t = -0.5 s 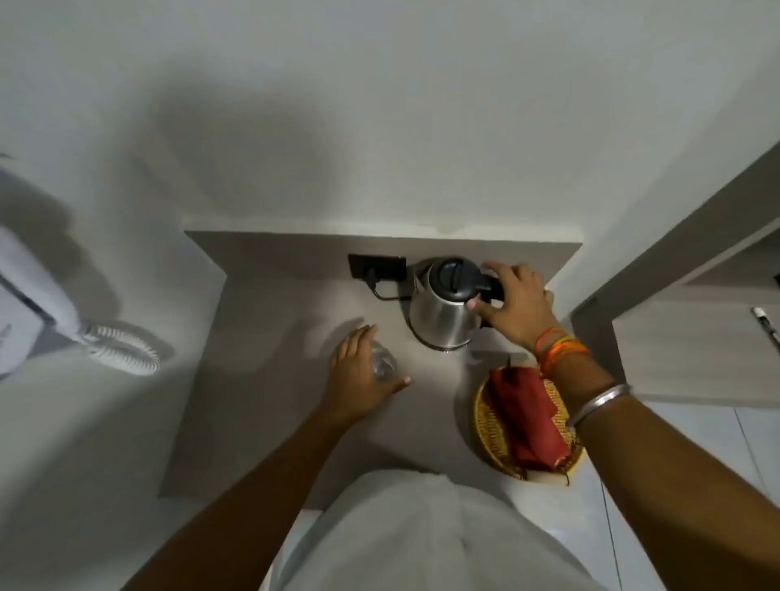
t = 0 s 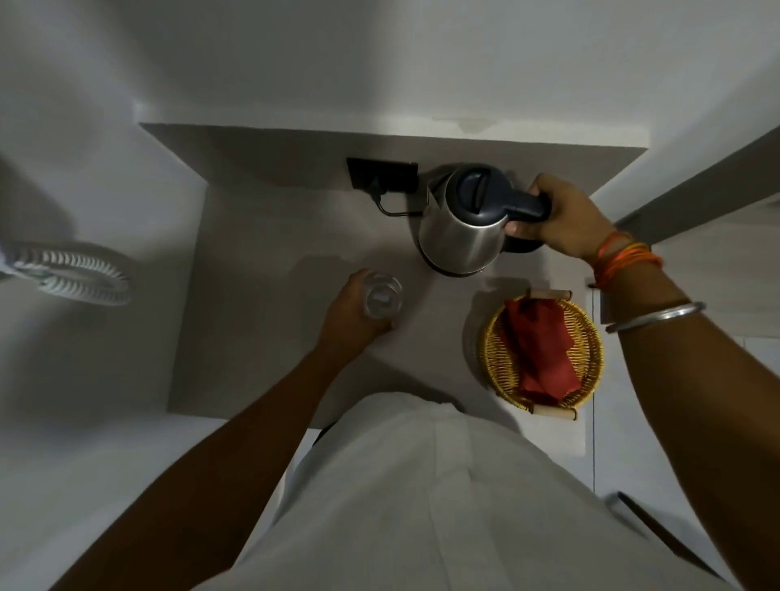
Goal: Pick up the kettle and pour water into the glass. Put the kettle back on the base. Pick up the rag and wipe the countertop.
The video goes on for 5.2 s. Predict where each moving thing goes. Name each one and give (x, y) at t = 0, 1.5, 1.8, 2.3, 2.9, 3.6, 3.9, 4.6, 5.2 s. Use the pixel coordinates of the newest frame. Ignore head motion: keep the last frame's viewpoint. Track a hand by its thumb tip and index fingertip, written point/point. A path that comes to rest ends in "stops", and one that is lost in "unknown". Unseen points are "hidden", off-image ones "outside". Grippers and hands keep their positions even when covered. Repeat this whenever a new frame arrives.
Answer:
steel electric kettle with black handle: (468, 223) (480, 237) (483, 236) (478, 242) (487, 248) (476, 229) (475, 218) (468, 218) (468, 218)
clear drinking glass: (381, 297) (385, 265) (385, 265) (389, 277) (392, 278) (384, 277) (383, 277) (383, 279) (364, 291)
red cloth rag: (542, 349) (542, 349) (542, 349) (542, 349) (542, 349) (542, 349) (542, 349) (542, 349) (509, 309)
left hand: (396, 329)/(384, 284) (411, 292)/(381, 242) (409, 293)/(378, 239) (413, 305)/(382, 250) (414, 307)/(385, 255) (410, 305)/(380, 254) (407, 307)/(378, 255) (408, 309)/(379, 257) (389, 320)/(361, 271)
right hand: (511, 232)/(534, 213) (416, 223)/(418, 185) (416, 220)/(417, 181) (415, 225)/(411, 187) (421, 233)/(420, 193) (505, 220)/(510, 194) (522, 213)/(530, 193) (517, 247)/(555, 200) (492, 324)/(517, 306)

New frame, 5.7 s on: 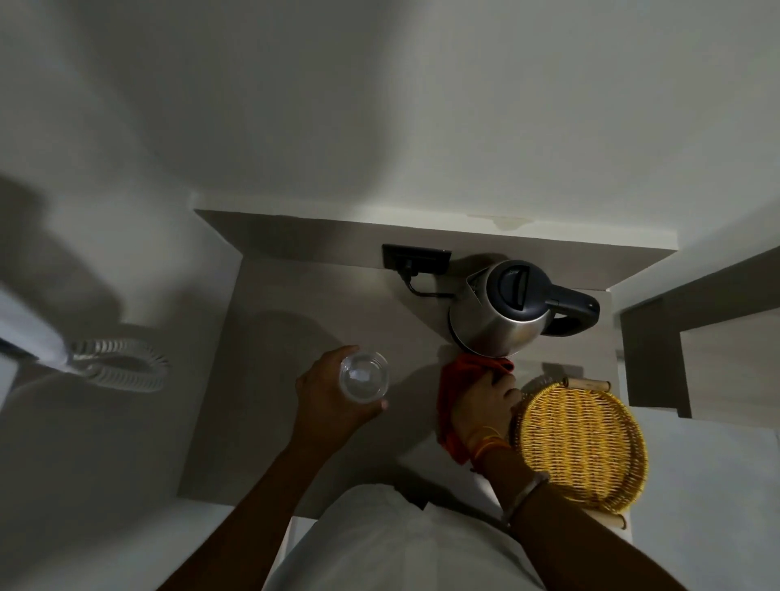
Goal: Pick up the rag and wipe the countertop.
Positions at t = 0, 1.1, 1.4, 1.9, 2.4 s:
clear drinking glass: (363, 378) (312, 346) (307, 363) (312, 377) (333, 378)
red cloth rag: (467, 400) (368, 426) (408, 377) (414, 418) (378, 454)
left hand: (392, 408)/(361, 350) (345, 367)/(304, 325) (339, 385)/(293, 345) (344, 401)/(300, 361) (363, 399)/(325, 359)
right hand: (468, 394)/(489, 381) (365, 452)/(349, 414) (408, 376)/(424, 342) (418, 423)/(414, 386) (378, 450)/(371, 419)

